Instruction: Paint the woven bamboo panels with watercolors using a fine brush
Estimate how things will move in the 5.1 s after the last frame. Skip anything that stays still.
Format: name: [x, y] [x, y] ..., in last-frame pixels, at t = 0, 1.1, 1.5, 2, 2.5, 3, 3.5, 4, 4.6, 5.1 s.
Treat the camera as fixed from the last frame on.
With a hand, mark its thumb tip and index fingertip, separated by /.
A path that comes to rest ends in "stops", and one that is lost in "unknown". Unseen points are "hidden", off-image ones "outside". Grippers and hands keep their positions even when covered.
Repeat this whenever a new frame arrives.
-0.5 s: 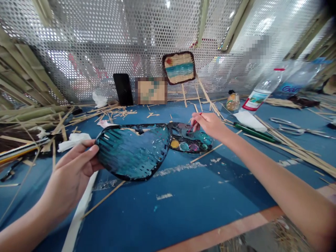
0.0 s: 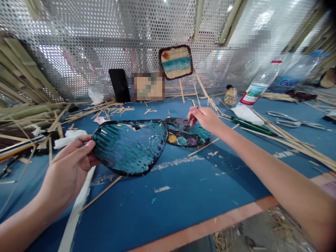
blue heart-shaped woven bamboo panel: [131, 146] [130, 148] [128, 149] [128, 149] [127, 151] [126, 151] [126, 151] [134, 147] [137, 146] [137, 146]
fine red paintbrush: [191, 118] [179, 119] [194, 115] [191, 119] [195, 118] [183, 118] [183, 118] [190, 110] [197, 115] [181, 128]
left hand: [94, 143]/[99, 140] [95, 142]/[97, 140] [94, 144]/[96, 141] [95, 145]/[96, 142] [95, 146]/[95, 141] [95, 146]/[95, 142] [95, 145]/[94, 141] [104, 150]/[102, 143] [107, 151]/[105, 143] [108, 151]/[108, 143]
right hand: [192, 107]/[191, 120] [182, 114]/[177, 120] [193, 103]/[193, 117] [188, 109]/[190, 121] [189, 110]/[191, 120] [184, 113]/[181, 118] [184, 113]/[180, 119] [195, 102]/[187, 110] [203, 99]/[200, 109] [185, 128]/[176, 130]

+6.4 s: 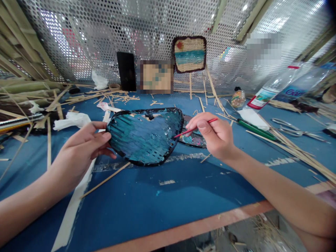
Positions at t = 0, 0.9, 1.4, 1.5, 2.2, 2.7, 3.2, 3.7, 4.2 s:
fine red paintbrush: [195, 128] [204, 122] [200, 125] [210, 119] [201, 116] [195, 125] [194, 122] [197, 123] [203, 118]
right hand: [199, 124]/[191, 132] [213, 118]/[198, 125] [207, 120]/[195, 126] [220, 113]/[208, 119] [200, 106]/[202, 116] [192, 116]/[196, 127] [190, 115]/[193, 126] [190, 115]/[194, 126] [211, 110]/[201, 118]

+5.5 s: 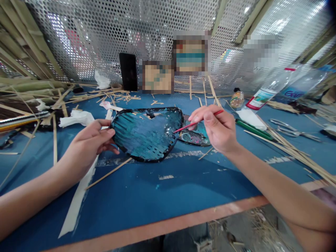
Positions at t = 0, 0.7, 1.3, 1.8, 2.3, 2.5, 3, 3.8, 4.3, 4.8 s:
blue heart-shaped woven bamboo panel: [148, 134] [147, 135] [148, 135] [147, 135] [148, 135] [147, 135] [147, 135] [148, 135] [147, 136] [159, 148]
fine red paintbrush: [198, 121] [177, 139] [176, 135] [181, 132] [185, 132] [175, 135] [178, 132] [193, 122] [216, 111] [178, 138]
left hand: [118, 132]/[117, 126] [117, 131]/[118, 126] [118, 132]/[118, 127] [119, 131]/[119, 127] [118, 132]/[118, 127] [119, 132]/[119, 127] [118, 132]/[119, 127] [118, 132]/[118, 127] [120, 135]/[117, 128] [131, 144]/[128, 136]
right hand: [206, 115]/[196, 122] [182, 140]/[173, 142] [182, 135]/[172, 139] [185, 130]/[177, 137] [188, 131]/[180, 136] [180, 138]/[171, 138] [180, 135]/[172, 138] [190, 116]/[193, 126] [219, 97]/[215, 109] [185, 140]/[174, 139]

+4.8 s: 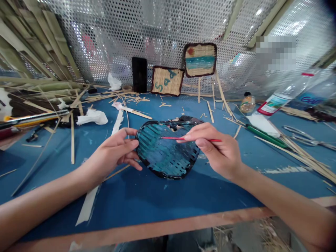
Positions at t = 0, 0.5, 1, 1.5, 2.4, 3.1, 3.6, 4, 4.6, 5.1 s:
blue heart-shaped woven bamboo panel: [169, 148] [169, 150] [170, 150] [169, 150] [169, 150] [169, 146] [155, 133] stops
fine red paintbrush: [190, 139] [182, 149] [188, 138] [188, 149] [195, 158] [207, 127] [211, 117] [209, 118] [213, 119] [206, 123]
left hand: [143, 143]/[140, 135] [145, 143]/[142, 137] [145, 144]/[140, 137] [144, 144]/[140, 137] [144, 143]/[139, 136] [138, 139]/[136, 131] [128, 132]/[126, 123] stops
right hand: [196, 141]/[186, 140] [186, 153]/[175, 153] [193, 140]/[184, 140] [192, 150]/[184, 152] [195, 159]/[190, 164] unknown

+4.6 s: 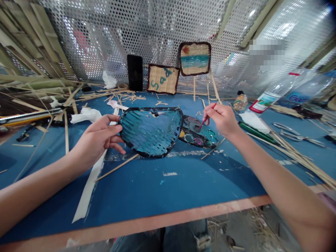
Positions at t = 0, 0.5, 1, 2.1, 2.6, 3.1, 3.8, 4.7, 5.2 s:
blue heart-shaped woven bamboo panel: [151, 131] [151, 131] [151, 130] [150, 130] [160, 141] [163, 145] [163, 145] [163, 145] [164, 142]
fine red paintbrush: [207, 117] [200, 121] [210, 111] [197, 122] [206, 119] [178, 137] [183, 143] [176, 159] [238, 114]
left hand: [124, 131]/[122, 122] [124, 131]/[122, 121] [122, 129]/[120, 121] [122, 129]/[120, 121] [133, 136]/[131, 129] [139, 141]/[136, 133] [138, 141]/[135, 133] [140, 142]/[135, 132] [138, 138]/[134, 131]
right hand: [202, 110]/[203, 120] [194, 118]/[196, 128] [209, 103]/[207, 112] [194, 118]/[195, 128] [218, 109]/[209, 119] [183, 141]/[173, 139] [185, 143]/[177, 148] [178, 161]/[173, 165] [235, 111]/[230, 120]

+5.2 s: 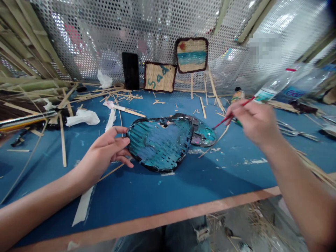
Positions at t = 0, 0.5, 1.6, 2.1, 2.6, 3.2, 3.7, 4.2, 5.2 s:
fine red paintbrush: [233, 113] [221, 128] [248, 111] [183, 137] [171, 139] [172, 143] [170, 148] [170, 147] [181, 152]
right hand: [230, 110]/[225, 120] [223, 121]/[220, 130] [246, 103]/[237, 116] [186, 138]/[176, 138] [175, 142]/[166, 141] [175, 145]/[166, 144] [174, 148]/[165, 150] [174, 146]/[165, 148] [182, 150]/[177, 156]

